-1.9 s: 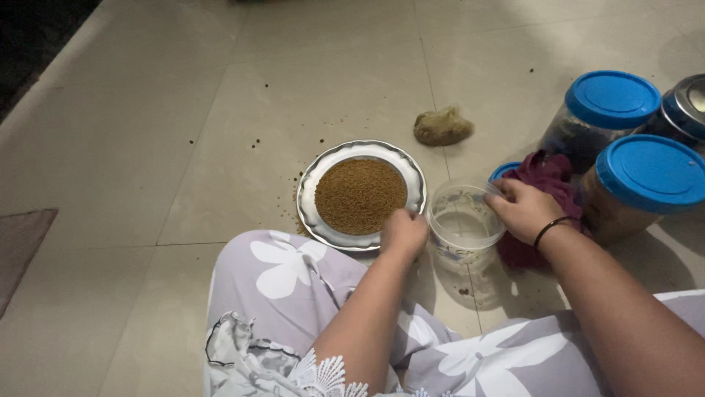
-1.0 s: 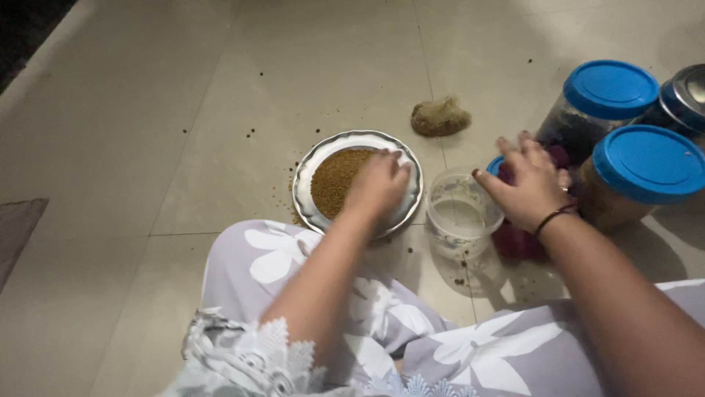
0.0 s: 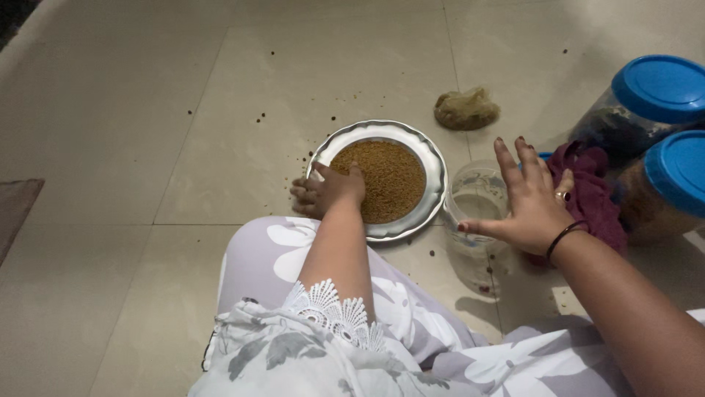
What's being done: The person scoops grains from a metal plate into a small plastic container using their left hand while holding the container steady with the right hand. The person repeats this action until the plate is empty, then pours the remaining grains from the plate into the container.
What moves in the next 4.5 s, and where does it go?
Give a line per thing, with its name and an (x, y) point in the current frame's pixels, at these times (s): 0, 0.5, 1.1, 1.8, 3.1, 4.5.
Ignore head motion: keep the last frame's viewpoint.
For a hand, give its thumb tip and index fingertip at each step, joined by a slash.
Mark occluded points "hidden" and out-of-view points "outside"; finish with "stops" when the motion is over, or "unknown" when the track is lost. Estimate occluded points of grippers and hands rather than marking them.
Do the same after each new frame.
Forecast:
brown grains: (381, 181) (381, 181) (381, 181) (391, 191) (459, 164) (492, 200)
left hand: (354, 166)/(310, 161) (348, 169)/(303, 176) (333, 196)/(311, 185) (407, 179)/(381, 152) (474, 145)/(469, 160) (484, 155)/(479, 132)
right hand: (464, 231)/(498, 143) (473, 238)/(513, 147) (484, 227)/(540, 143) (482, 226)/(532, 142) (485, 232)/(546, 134) (483, 226)/(552, 142)

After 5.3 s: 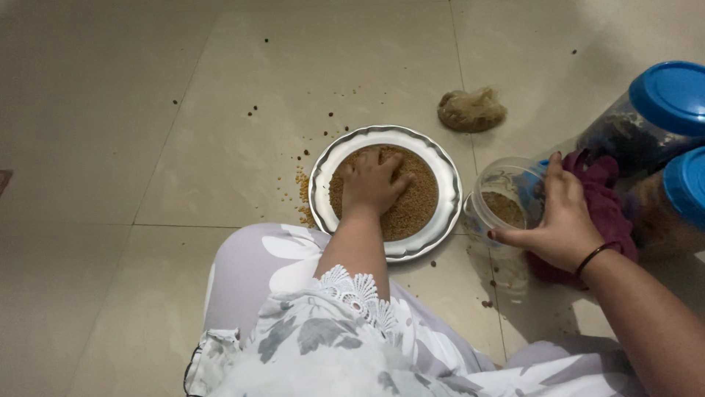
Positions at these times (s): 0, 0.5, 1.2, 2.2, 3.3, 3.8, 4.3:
brown grains: (386, 192) (377, 176) (461, 154) (508, 188) (383, 191) (380, 179) (378, 182)
left hand: (415, 179)/(400, 158) (402, 167)/(391, 167) (481, 127)/(481, 149) (537, 168)/(521, 176) (422, 192)/(394, 159) (407, 167)/(390, 169) (397, 153)/(389, 176)

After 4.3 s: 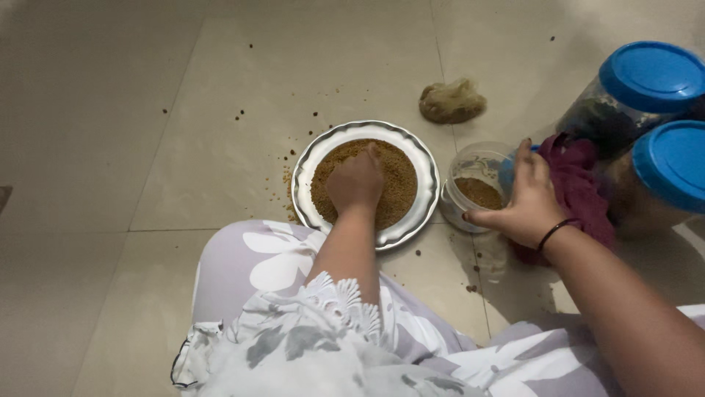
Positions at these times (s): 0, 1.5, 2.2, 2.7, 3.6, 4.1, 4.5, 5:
brown grains: (358, 174) (482, 173) (366, 184) (366, 184) (381, 161) (483, 170) (472, 177) (332, 185)
left hand: (374, 145)/(369, 168) (509, 183)/(511, 175) (377, 171)/(333, 145) (390, 182)/(362, 150) (401, 138)/(394, 148) (502, 150)/(494, 159) (492, 174)/(488, 174) (407, 150)/(391, 127)
right hand: (470, 221)/(534, 140) (470, 221)/(531, 147) (495, 262)/(514, 177) (485, 239)/(513, 162) (484, 234)/(514, 158) (489, 234)/(513, 154) (491, 233)/(510, 154) (486, 229)/(519, 155)

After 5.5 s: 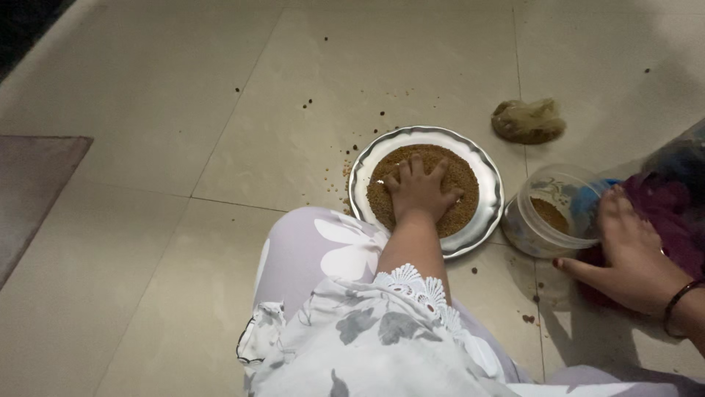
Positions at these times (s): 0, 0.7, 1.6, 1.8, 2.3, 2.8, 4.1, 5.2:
brown grains: (423, 190) (435, 174) (581, 203) (577, 207) (431, 192) (431, 192) (547, 145) (576, 202)
left hand: (465, 190)/(446, 156) (452, 153)/(444, 164) (582, 194)/(566, 195) (574, 205)/(566, 201) (498, 174)/(479, 136) (454, 184)/(433, 155) (537, 117)/(546, 137) (606, 191)/(579, 194)
right hand: (561, 263)/(611, 191) (558, 263)/(607, 187) (576, 255)/(628, 182) (576, 255)/(628, 183) (558, 250)/(626, 186) (563, 245)/(626, 183) (556, 248)/(620, 183) (574, 255)/(621, 185)

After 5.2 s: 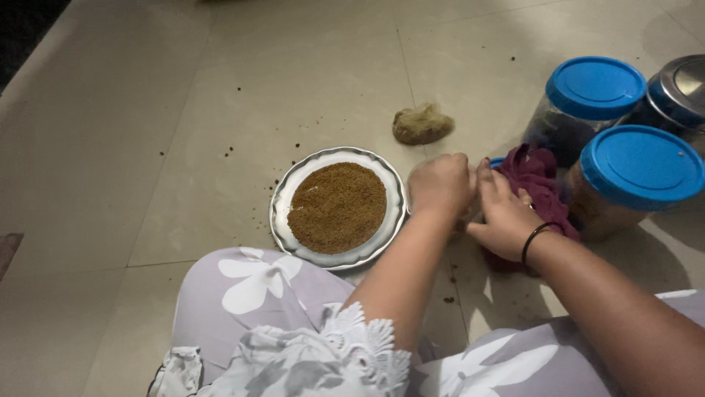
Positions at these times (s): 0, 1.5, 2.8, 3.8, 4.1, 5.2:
brown grains: (443, 182) (339, 194) (447, 183) (344, 203) (344, 203) (332, 194)
left hand: (474, 167)/(459, 174) (361, 180)/(350, 188) (465, 155)/(457, 171) (366, 192)/(318, 173) (376, 198)/(330, 167) (340, 169)/(340, 182)

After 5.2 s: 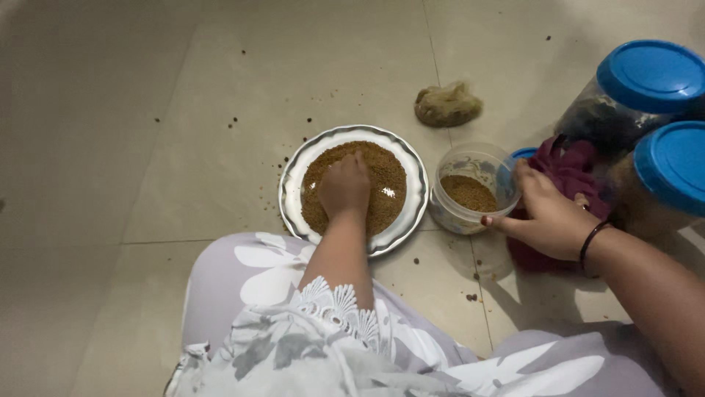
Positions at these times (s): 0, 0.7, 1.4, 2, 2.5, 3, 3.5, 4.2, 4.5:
brown grains: (347, 179) (471, 153) (473, 169) (352, 187) (352, 187) (351, 180) (355, 179) (506, 174) (511, 176)
left hand: (358, 152)/(356, 167) (490, 117)/(482, 135) (501, 164)/(487, 165) (477, 161)/(481, 140) (398, 175)/(338, 154) (371, 167)/(354, 168) (364, 153)/(360, 171) (510, 152)/(494, 164) (514, 161)/(490, 162)

